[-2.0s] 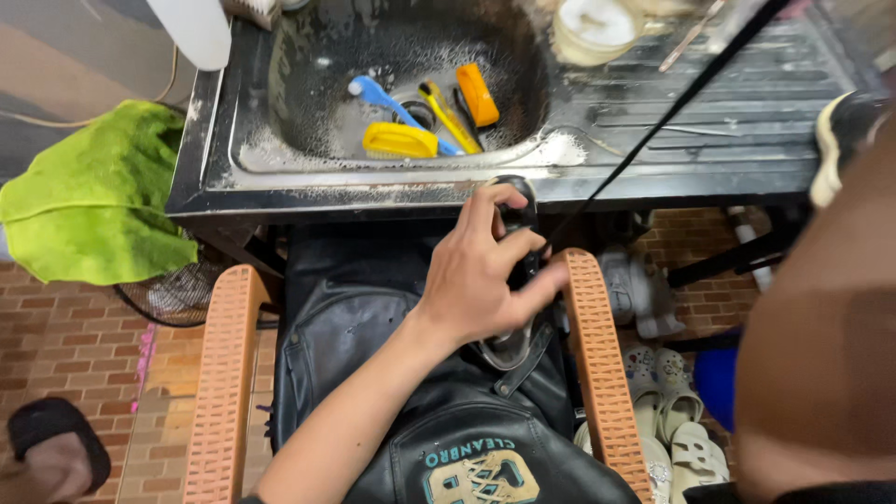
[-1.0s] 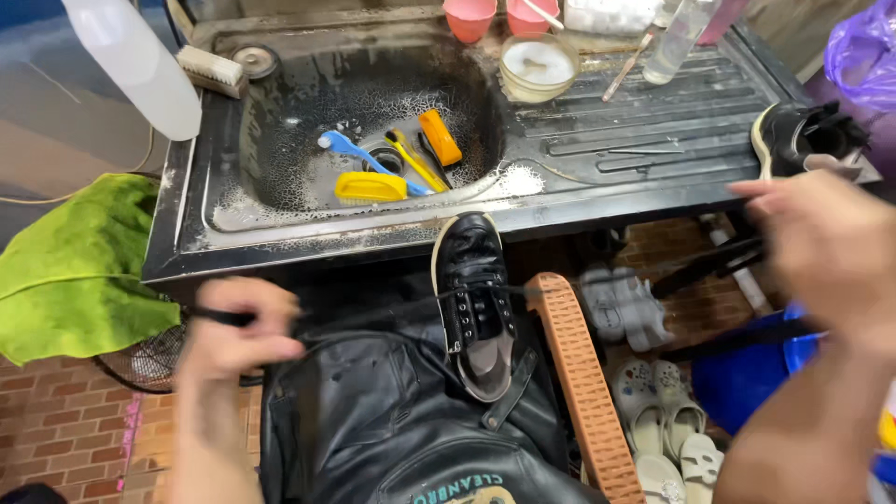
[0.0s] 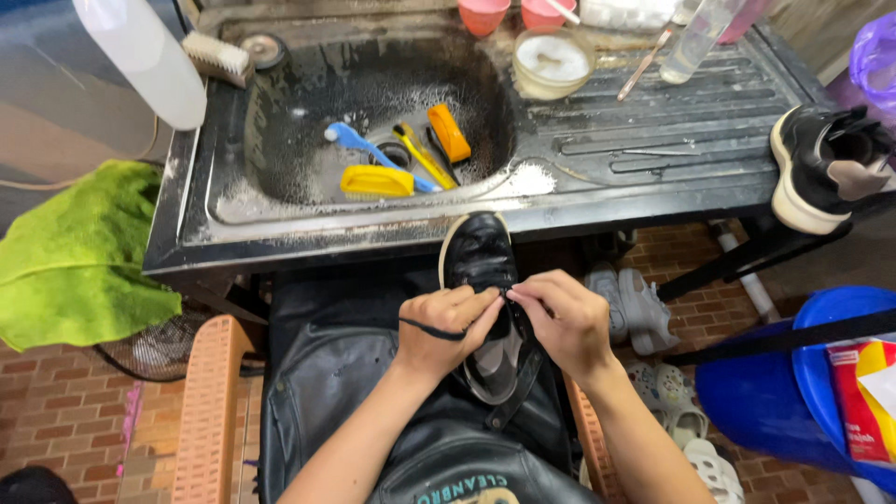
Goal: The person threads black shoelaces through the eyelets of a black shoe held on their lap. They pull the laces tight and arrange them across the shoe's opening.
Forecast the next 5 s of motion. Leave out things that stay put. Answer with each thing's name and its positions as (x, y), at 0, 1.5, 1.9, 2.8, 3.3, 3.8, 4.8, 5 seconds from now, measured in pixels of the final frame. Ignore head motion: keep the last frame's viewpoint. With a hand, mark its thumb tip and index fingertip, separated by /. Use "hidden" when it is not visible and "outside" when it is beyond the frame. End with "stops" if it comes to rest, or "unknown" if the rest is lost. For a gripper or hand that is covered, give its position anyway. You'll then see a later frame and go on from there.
black sneaker with cream sole: (483, 301) (487, 309) (487, 308) (500, 310) (502, 310) (500, 311) (500, 311) (496, 304)
black shoelace: (486, 291) (481, 315) (483, 325) (489, 327) hidden hidden (509, 301) (511, 300)
left hand: (493, 301)/(494, 301) (498, 306)/(482, 313) (498, 311)/(488, 323) unknown
right hand: (513, 290)/(512, 294) (518, 309)/(505, 282) (527, 313)/(522, 282) (543, 309)/(547, 306) (528, 309)/(510, 303) (584, 407)/(583, 372) (573, 318)/(585, 306) (564, 310)/(580, 301)

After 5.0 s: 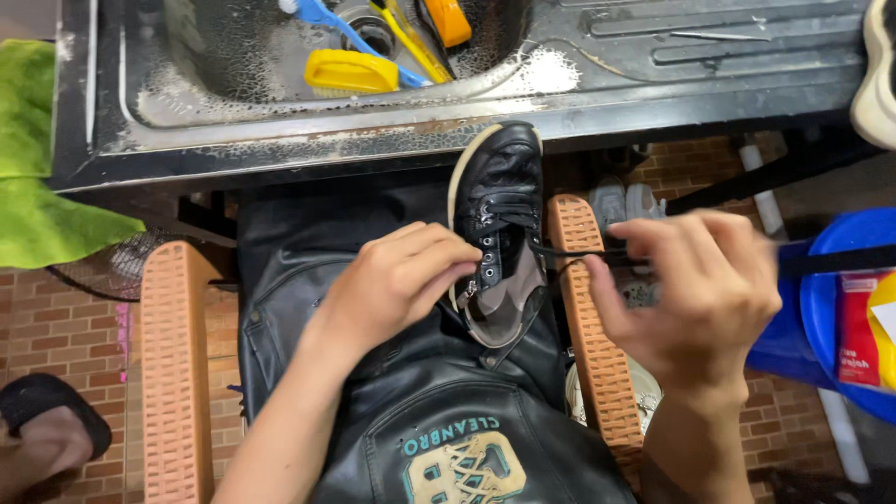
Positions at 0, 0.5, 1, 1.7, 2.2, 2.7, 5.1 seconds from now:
black sneaker with cream sole: (498, 232) (496, 231) (495, 231) (496, 234) (493, 235) (493, 238) (467, 240)
black shoelace: (521, 235) (494, 221) (497, 218) (499, 217) (496, 216) (494, 217) (567, 245)
left hand: (468, 269)/(473, 260) (475, 232)/(471, 235) (477, 216)/(477, 222) (467, 215)/(469, 224) (462, 226)/(459, 211) (473, 230)/(455, 216) (500, 242)/(501, 253)
right hand: (588, 248)/(610, 238) (501, 231)/(504, 228) (494, 229)/(496, 226) (497, 224)/(496, 224) (498, 231)/(507, 244) (496, 228)/(502, 236) outside

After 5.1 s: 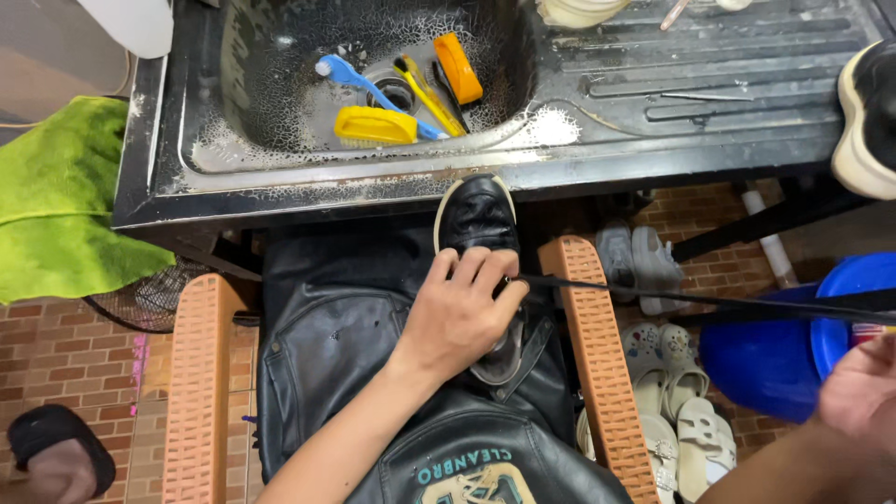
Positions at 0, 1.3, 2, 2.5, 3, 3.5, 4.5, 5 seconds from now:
black sneaker with cream sole: (480, 277) (490, 274) (488, 275) (502, 273) stops
black shoelace: (574, 284) (494, 263) (493, 263) (508, 284) (456, 311) (465, 287) (500, 271) (499, 266)
left hand: (511, 278)/(512, 289) (506, 285)/(508, 283) (509, 289)/(497, 297) (493, 331)/(461, 344) (245, 468)/(250, 454) (255, 357)/(224, 402) (479, 295)/(473, 295) (476, 280)/(476, 281)
right hand: outside (545, 271)/(532, 272) (526, 301)/(518, 280) (541, 286)/(547, 266) (543, 287)/(544, 270) (538, 306)/(519, 304) (506, 288)/(506, 285) (502, 283)/(505, 282)

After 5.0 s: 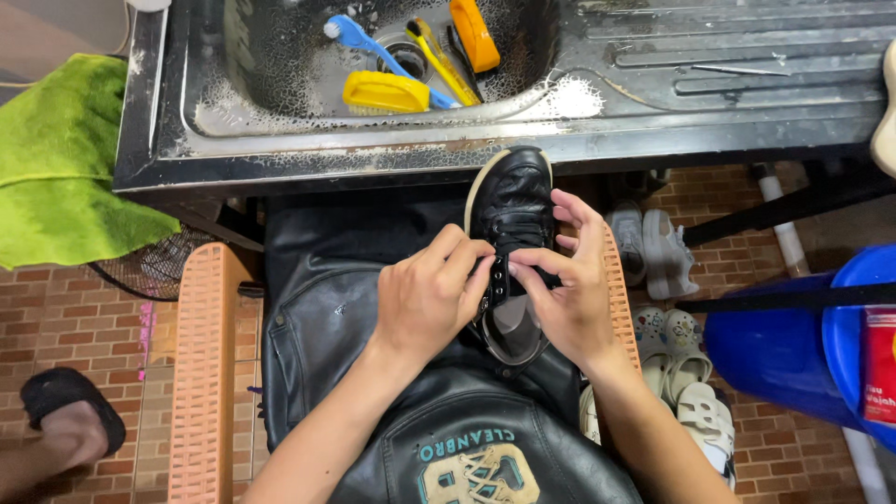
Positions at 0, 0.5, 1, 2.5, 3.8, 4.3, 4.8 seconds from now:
black shoelace: (511, 244) (514, 243) (514, 243) (504, 253) (537, 265) (537, 269) (554, 281)
left hand: (487, 257)/(487, 258) (475, 257)/(481, 264) (489, 257)/(488, 254) (518, 297)/(471, 272) (504, 288)/(501, 296) (501, 319)/(515, 311) (497, 283)/(494, 287)
right hand: (513, 262)/(516, 261) (509, 263)/(515, 262) (509, 263)/(514, 263) (513, 273)/(525, 271) (606, 258)/(621, 218) (553, 303)/(564, 318) (686, 300)/(718, 345)

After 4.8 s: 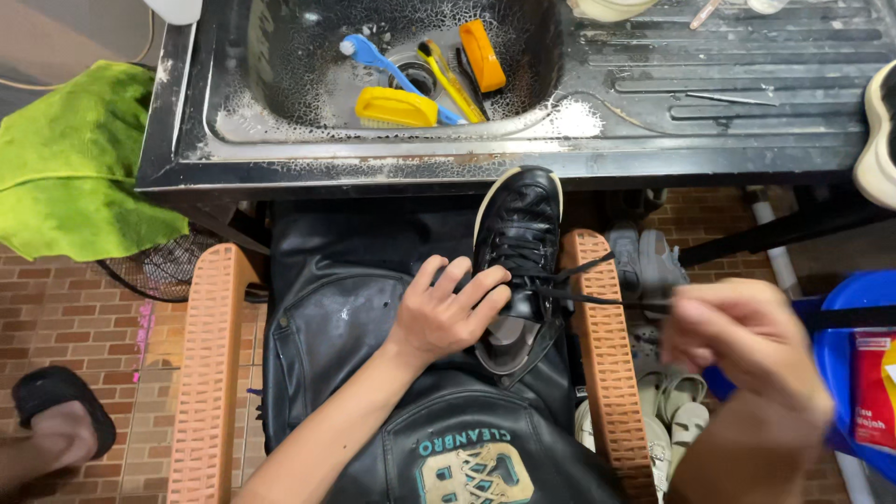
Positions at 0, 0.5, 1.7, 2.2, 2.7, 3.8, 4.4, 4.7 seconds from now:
black shoelace: (557, 288) hidden (524, 271) (521, 271) (524, 270) (495, 280) (508, 276) (518, 270)
left hand: (504, 287)/(500, 291) (500, 295)/(507, 311) (513, 302)/(505, 300) (522, 322)/(507, 290) (522, 291)/(515, 277) (295, 357)/(273, 357) (437, 282)/(457, 279) (477, 289)/(493, 294)

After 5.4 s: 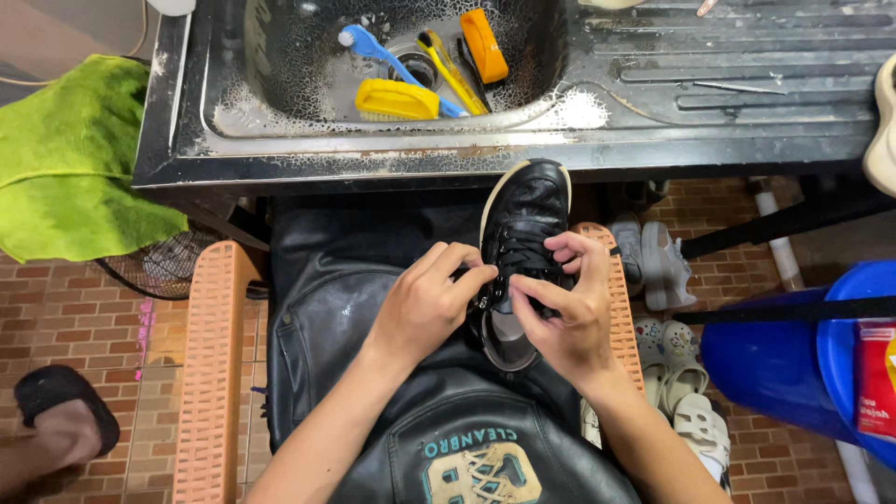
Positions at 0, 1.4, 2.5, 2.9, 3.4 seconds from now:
black shoelace: (522, 263) (513, 266) (539, 283) (535, 265) (528, 262)
left hand: (468, 264)/(492, 275) (517, 302)/(475, 286) (486, 301)/(494, 274) (504, 367)/(506, 315) (413, 336)/(389, 284)
right hand: (517, 277)/(516, 280) (515, 282)/(519, 284) outside (557, 445)/(559, 442) (569, 271)/(572, 258)

